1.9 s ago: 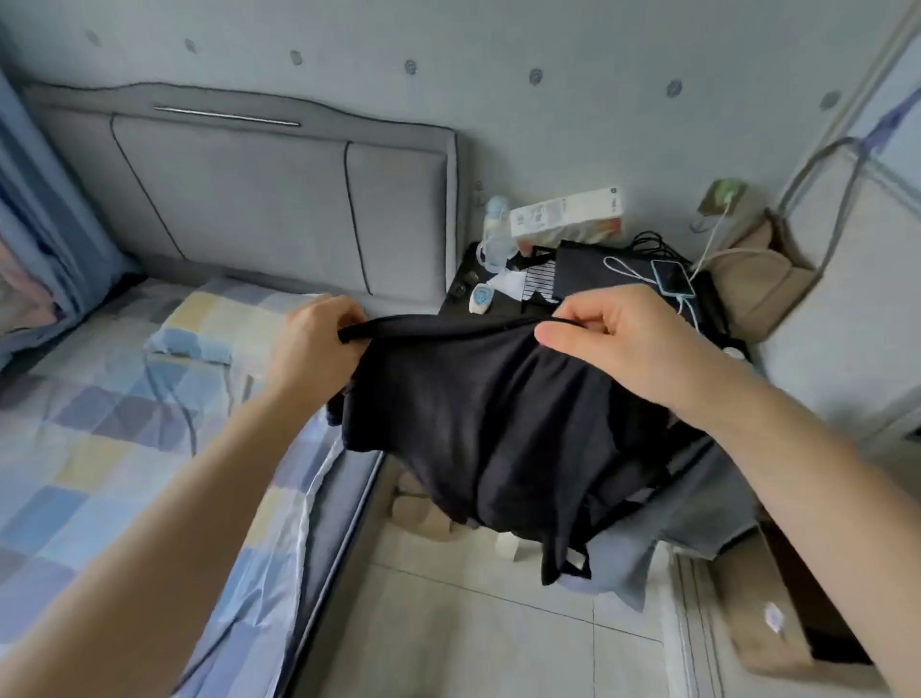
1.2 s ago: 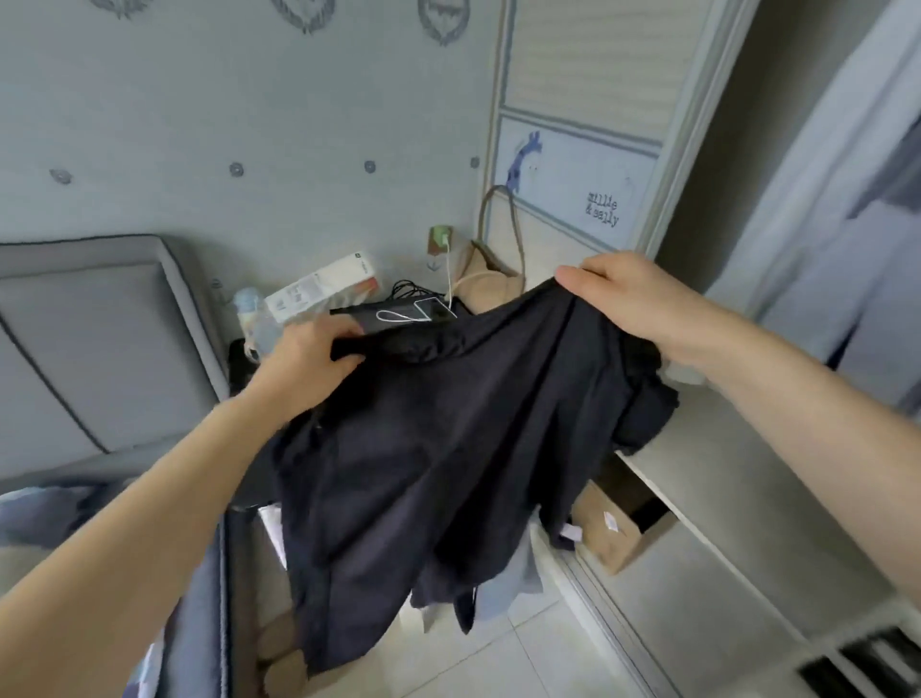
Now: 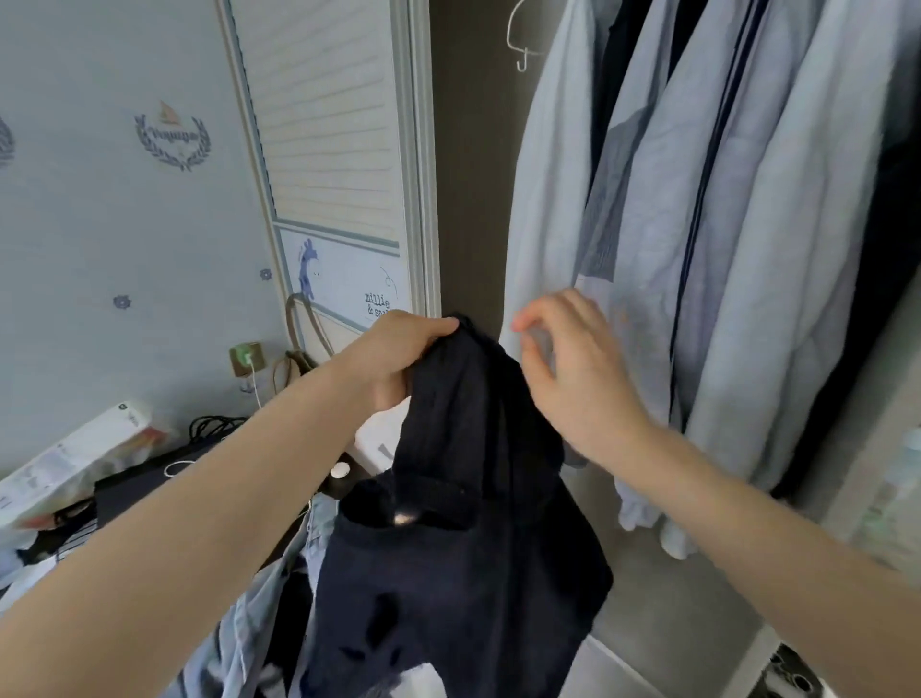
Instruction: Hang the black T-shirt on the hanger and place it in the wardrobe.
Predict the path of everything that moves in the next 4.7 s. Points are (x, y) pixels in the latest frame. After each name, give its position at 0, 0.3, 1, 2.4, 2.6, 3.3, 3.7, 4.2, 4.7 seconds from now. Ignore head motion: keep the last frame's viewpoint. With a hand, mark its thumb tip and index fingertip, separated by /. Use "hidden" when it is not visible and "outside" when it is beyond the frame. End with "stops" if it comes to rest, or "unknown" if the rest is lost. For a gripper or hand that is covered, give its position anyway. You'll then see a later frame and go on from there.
black T-shirt: (460, 540) (483, 516) (495, 383) (445, 320) (446, 319) (417, 255) (417, 208) (411, 202) (403, 261)
white wire hanger: (527, 20) (527, 20) (527, 20) (527, 20) (527, 20) (527, 20) (554, 1) outside (477, 66)
left hand: (457, 329)/(463, 344) (480, 299)/(484, 307) (513, 320)/(535, 286) (394, 231)/(408, 234) (384, 248)/(382, 251) (417, 102)/(418, 124) (427, 84)/(419, 111) (412, 119)/(403, 131) (425, 163)/(412, 173)
right hand: (526, 335)/(521, 330) (478, 466)/(453, 410) (503, 234)/(495, 210) (530, 210)/(530, 211) (524, 197)/(521, 197) (471, 101)/(477, 120) outside outside (501, 62)/(490, 71)

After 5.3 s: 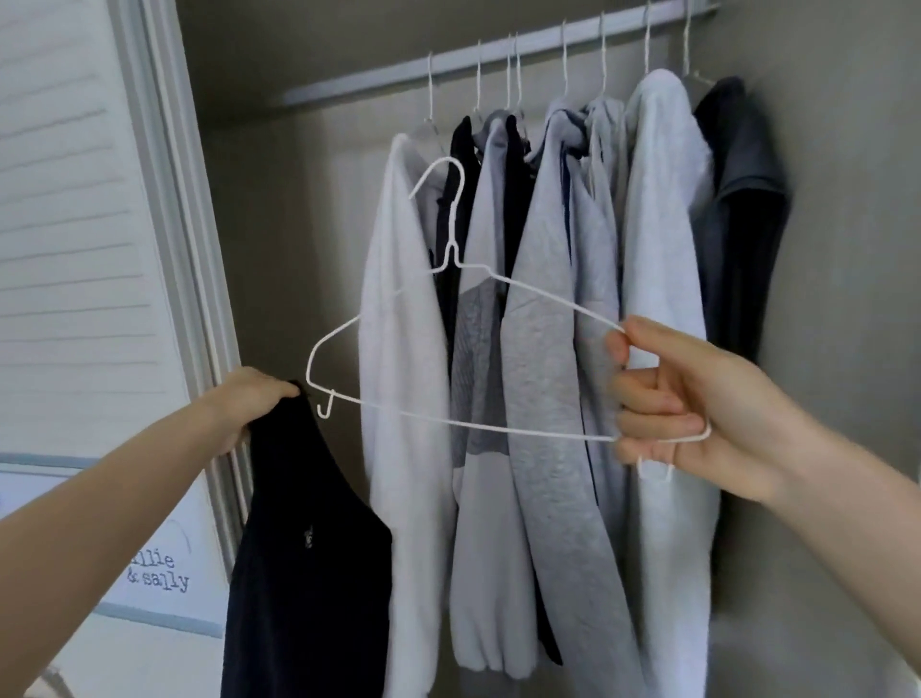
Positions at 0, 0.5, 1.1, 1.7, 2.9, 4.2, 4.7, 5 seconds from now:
black T-shirt: (307, 568) (367, 568) (412, 508) (271, 562) (287, 568) (366, 469) (445, 372) (383, 342)
white wire hanger: (468, 345) (450, 427) (460, 332) (323, 356) (252, 330) (313, 283) (365, 124) (317, 108)
left hand: (297, 397)/(295, 407) (373, 376)/(372, 395) (429, 254)/(421, 286) (282, 287)/(214, 345) (157, 328)/(93, 406) (175, 392)/(201, 419) (301, 367)/(310, 326) (324, 297)/(314, 281)
right hand: (623, 325)/(623, 362) (553, 406)/(565, 441) (566, 406)/(486, 435) (489, 536)/(495, 533) (431, 353)/(455, 397) (494, 299)/(481, 330) (514, 147)/(477, 165) (383, 126)/(371, 146)

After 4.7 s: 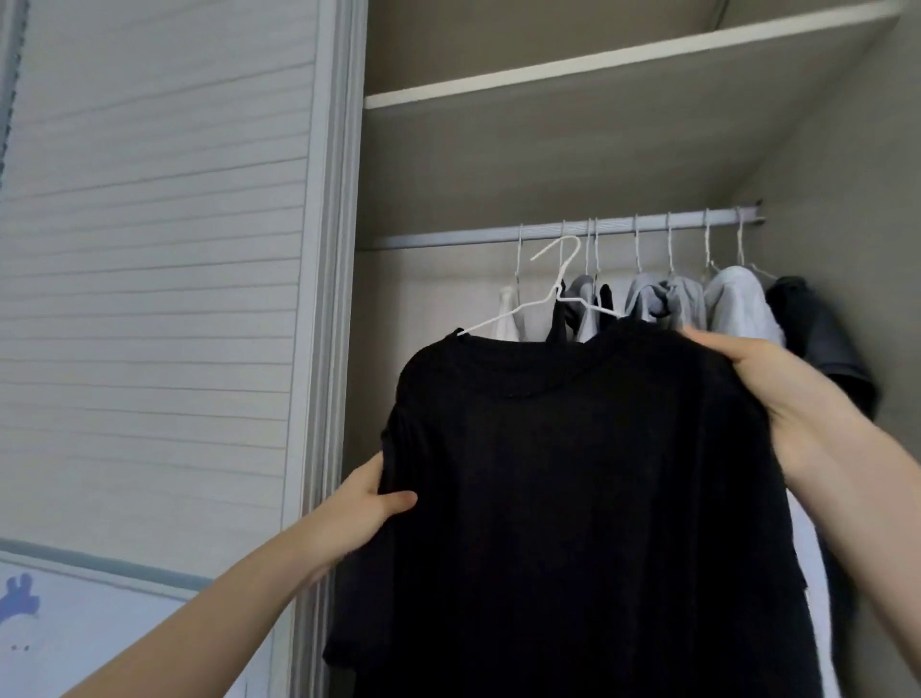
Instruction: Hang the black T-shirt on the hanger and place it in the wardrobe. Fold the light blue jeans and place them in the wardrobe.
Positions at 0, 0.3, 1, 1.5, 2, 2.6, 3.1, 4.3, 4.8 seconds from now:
black T-shirt: (583, 525) (504, 481) (426, 406) (440, 438) (441, 464) (443, 437) (443, 437) hidden hidden
white wire hanger: (555, 309) (498, 286) (489, 258) (478, 289) (475, 304) (503, 316) hidden hidden hidden
left hand: (418, 498)/(427, 455) (442, 428)/(423, 408) (402, 396)/(419, 406) (416, 428)/(429, 431) (400, 485)/(409, 484) (358, 565)/(365, 552) outside unknown
right hand: (666, 334)/(646, 350) (545, 302)/(529, 315) (444, 277)/(454, 269) (456, 317)/(467, 307) (449, 372)/(461, 338) (450, 538)/(449, 488) outside unknown

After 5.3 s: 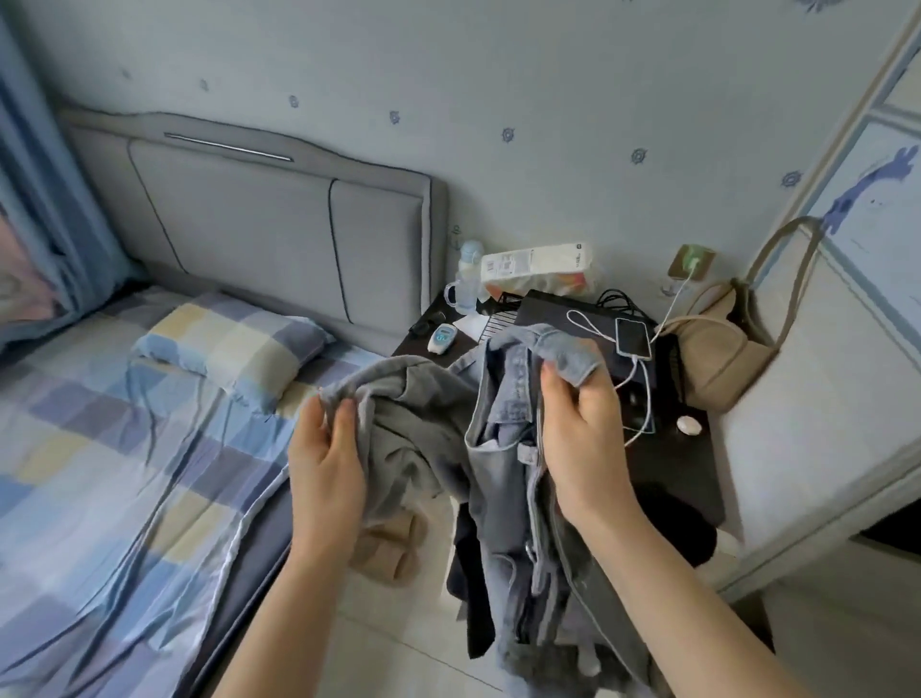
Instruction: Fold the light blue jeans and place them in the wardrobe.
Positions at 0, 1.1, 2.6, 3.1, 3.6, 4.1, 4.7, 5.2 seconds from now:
light blue jeans: (504, 482) outside outside outside outside outside (39, 616) (34, 637)
left hand: (344, 396)/(360, 406) outside unknown
right hand: (545, 359)/(528, 352) outside outside outside outside outside (25, 628)/(42, 627) (5, 677)/(29, 665)

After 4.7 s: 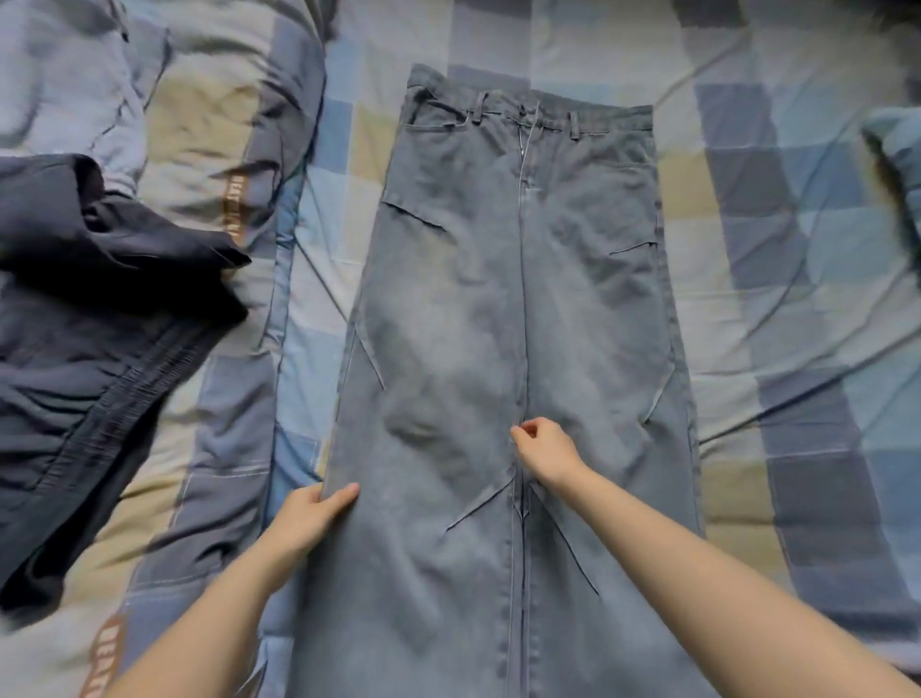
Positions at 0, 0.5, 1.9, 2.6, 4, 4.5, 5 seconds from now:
light blue jeans: (515, 396) (494, 428) (522, 453) (544, 424) (413, 431) (362, 490) (378, 473)
left hand: (354, 484)/(358, 492) (325, 613)/(318, 593) (606, 695)/(589, 672) (652, 600)/(651, 593) outside outside outside
right hand: (513, 431)/(517, 437) (465, 479)/(484, 489) (703, 611)/(690, 601) outside (335, 525)/(310, 512) (272, 565)/(275, 554) (317, 464)/(287, 461)

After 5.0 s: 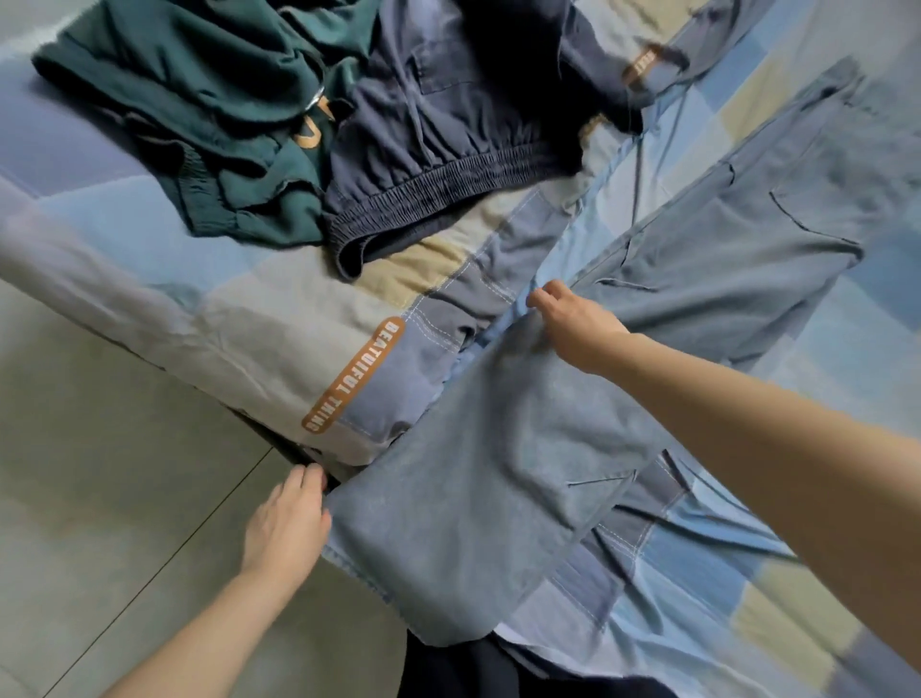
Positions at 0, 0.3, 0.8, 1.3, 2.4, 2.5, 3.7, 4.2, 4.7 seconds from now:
light blue jeans: (612, 367) (631, 353) (684, 308) (696, 274) (710, 268) (707, 270) (708, 303) (693, 313) (642, 369)
left hand: (326, 516)/(316, 487) (460, 466)/(480, 427) (610, 271)/(585, 285) (602, 256)/(591, 244) (684, 227)/(642, 205) (683, 206)/(645, 218) (636, 306)/(586, 301) (629, 325)/(595, 316) (496, 429)/(500, 422)
right hand: (564, 325)/(538, 305) (661, 288)/(639, 273) (734, 211)/(720, 193) (754, 165)/(738, 148) (876, 227)/(856, 241) (836, 224)/(819, 242) (813, 351)/(816, 347) (726, 369)/(699, 372) (646, 452)/(638, 457)

